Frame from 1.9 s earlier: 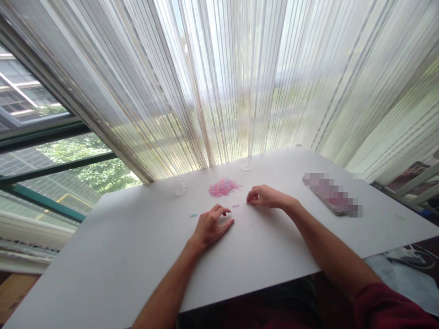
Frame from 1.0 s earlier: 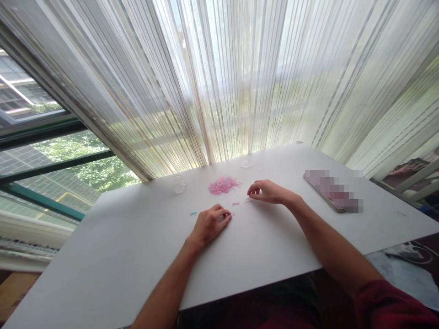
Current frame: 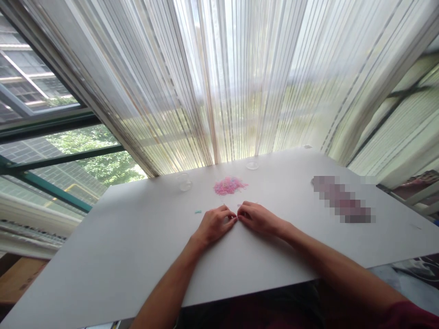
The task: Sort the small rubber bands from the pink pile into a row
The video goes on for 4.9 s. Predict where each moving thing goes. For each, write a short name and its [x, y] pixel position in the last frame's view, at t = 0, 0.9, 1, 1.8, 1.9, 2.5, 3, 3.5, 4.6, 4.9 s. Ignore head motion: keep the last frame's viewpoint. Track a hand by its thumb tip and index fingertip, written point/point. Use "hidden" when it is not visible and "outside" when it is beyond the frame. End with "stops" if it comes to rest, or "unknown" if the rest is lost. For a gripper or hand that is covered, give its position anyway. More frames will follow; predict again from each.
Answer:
small pink rubber band: [237, 218] [234, 214] [232, 213] [230, 211] [232, 212] [216, 202] [229, 212] [229, 212] [233, 210] [242, 207]
small pink rubber band: [238, 218] [236, 213] [235, 212] [232, 212] [234, 213] [246, 201] [246, 201] [242, 204] [241, 204] hidden
left hand: [234, 220]/[236, 220] [231, 216]/[233, 214] [229, 214]/[230, 212] [228, 212]/[228, 211] [230, 213]/[230, 212] [214, 202]/[215, 202] [227, 212]/[228, 212] [227, 212]/[228, 212] [231, 212]/[232, 209] [241, 209]/[241, 203]
right hand: [240, 217]/[238, 220] [239, 214]/[238, 215] [239, 213]/[238, 213] [236, 215]/[233, 210] [235, 216]/[233, 213] [247, 201]/[246, 204] [249, 201]/[246, 202] [245, 205]/[244, 206] [254, 201]/[253, 203] [253, 202]/[248, 201]

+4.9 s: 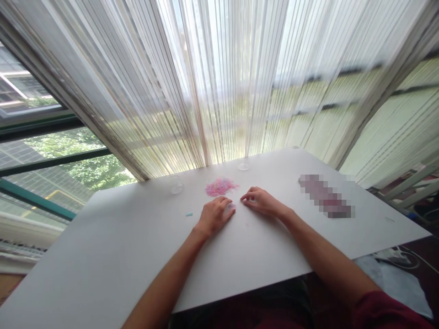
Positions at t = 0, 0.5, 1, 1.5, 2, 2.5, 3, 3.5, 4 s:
left hand: [233, 210]/[233, 204] [233, 207]/[233, 207] [233, 208]/[234, 204] [242, 212]/[242, 205] [243, 212]/[243, 205] [233, 203]/[234, 199] [215, 185]/[214, 184] stops

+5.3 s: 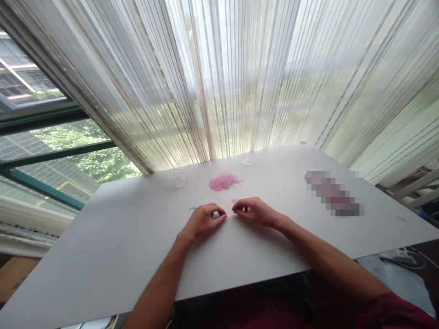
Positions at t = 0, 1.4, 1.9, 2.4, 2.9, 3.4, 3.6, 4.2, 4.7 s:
small pale yellow rubber band: [230, 214] [234, 211] [251, 193] [251, 197] [248, 199] hidden hidden hidden hidden
right hand: [236, 212]/[233, 214] [237, 212]/[236, 214] [253, 193]/[252, 196] [253, 196]/[253, 198] [252, 197]/[250, 195] [250, 199]/[246, 200] [249, 199]/[246, 200] [250, 198]/[247, 199] [246, 200]/[242, 201]

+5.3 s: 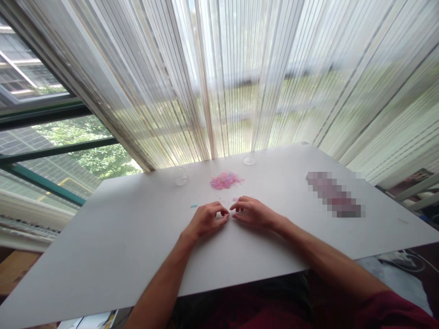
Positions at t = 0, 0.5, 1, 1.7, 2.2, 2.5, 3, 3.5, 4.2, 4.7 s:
small pink rubber band: [230, 215] [230, 213] [236, 202] stops
left hand: [227, 216]/[228, 217] [227, 215]/[229, 216] [234, 205]/[237, 199] [235, 200]/[237, 200] [235, 202]/[237, 201] [234, 200]/[235, 198] [213, 201]/[214, 198] [219, 203]/[221, 202] stops
right hand: [235, 217]/[230, 213] [235, 213]/[231, 215] [254, 189]/[251, 190] [251, 195]/[248, 196] [252, 196]/[248, 196] [249, 196]/[248, 197] stops

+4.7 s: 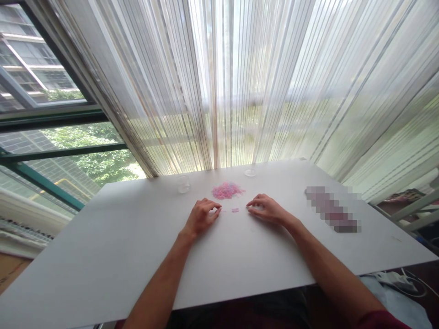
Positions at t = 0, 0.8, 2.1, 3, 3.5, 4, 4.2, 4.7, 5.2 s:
small pink rubber band: hidden hidden hidden hidden hidden [223, 183] [223, 181] [226, 201] [230, 222]
left hand: [219, 210]/[221, 210] [221, 210]/[224, 211] [222, 194]/[226, 188] [220, 184]/[224, 185] [221, 187]/[224, 187] [222, 184]/[223, 185] [222, 182]/[223, 183] [227, 200]/[225, 202] [229, 224]/[230, 225]
right hand: [249, 210]/[247, 208] [250, 202]/[249, 205] [252, 195]/[249, 197] [251, 196]/[247, 197] [251, 196]/[247, 197] [251, 195]/[248, 196] [252, 195]/[248, 197] [251, 197]/[246, 198] [234, 224]/[231, 225]

